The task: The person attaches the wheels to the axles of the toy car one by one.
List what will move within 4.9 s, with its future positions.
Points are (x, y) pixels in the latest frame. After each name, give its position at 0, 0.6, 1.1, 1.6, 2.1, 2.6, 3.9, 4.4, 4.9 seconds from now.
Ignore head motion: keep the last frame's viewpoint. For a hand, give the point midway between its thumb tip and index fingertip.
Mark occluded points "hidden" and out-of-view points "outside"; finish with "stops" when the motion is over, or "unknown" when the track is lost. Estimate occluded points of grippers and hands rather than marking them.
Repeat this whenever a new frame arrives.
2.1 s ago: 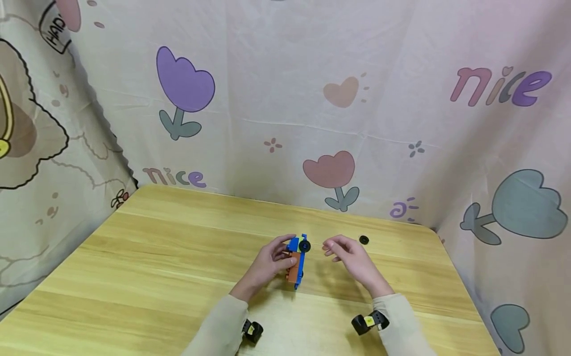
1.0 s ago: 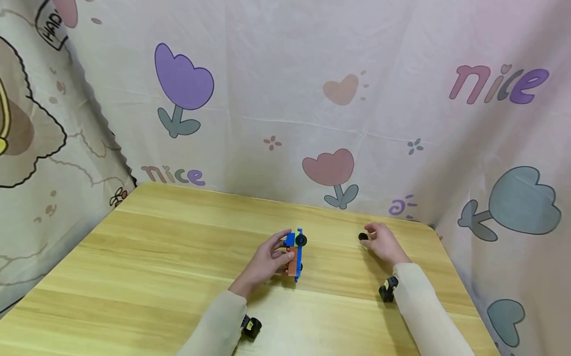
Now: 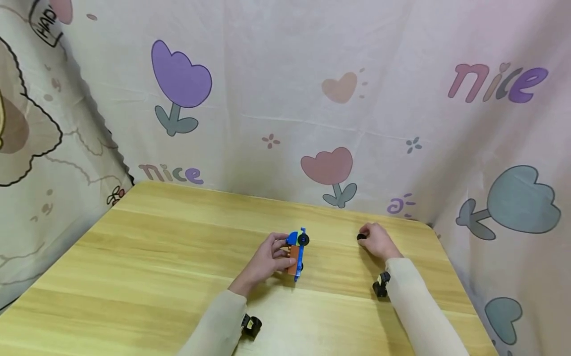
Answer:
black toy wheel: (361, 236) (362, 237) (361, 241) (356, 244) (352, 250) (336, 253) (314, 261) (306, 263) (304, 262)
right hand: (356, 239) (356, 239) (356, 242) (351, 246) (346, 253) (330, 258) (306, 267) (297, 269) (296, 267)

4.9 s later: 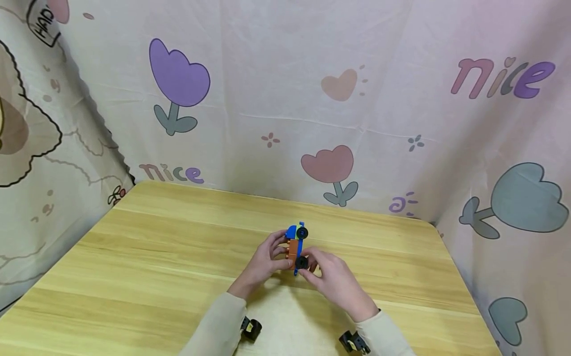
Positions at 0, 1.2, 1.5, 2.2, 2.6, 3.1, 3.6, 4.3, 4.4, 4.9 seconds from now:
black toy wheel: (302, 263) (300, 262) (301, 263) (300, 266) (302, 264) (300, 267) (303, 266) (307, 255) (309, 252) (315, 247)
right hand: (295, 268) (295, 261) (295, 265) (296, 266) (297, 265) (297, 269) (299, 266) (303, 267) (306, 265) (313, 259)

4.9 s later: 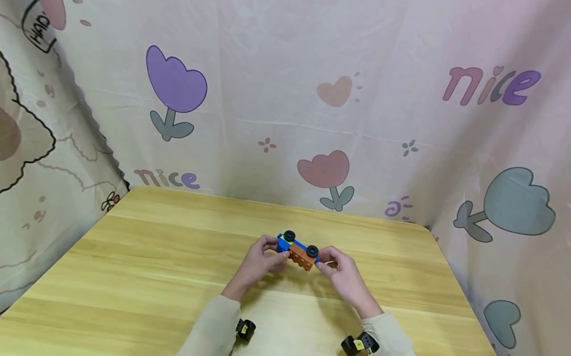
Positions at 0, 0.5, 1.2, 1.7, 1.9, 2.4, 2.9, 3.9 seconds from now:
blue and orange toy truck: (297, 251) (298, 251) (301, 253) (299, 253) (300, 252) (299, 250) (300, 248) (297, 226)
left hand: (279, 250) (277, 253) (279, 249) (278, 248) (277, 247) (277, 247) (277, 246) (275, 225)
right hand: (311, 263) (313, 256) (318, 256) (311, 259) (312, 257) (312, 253) (312, 250) (309, 230)

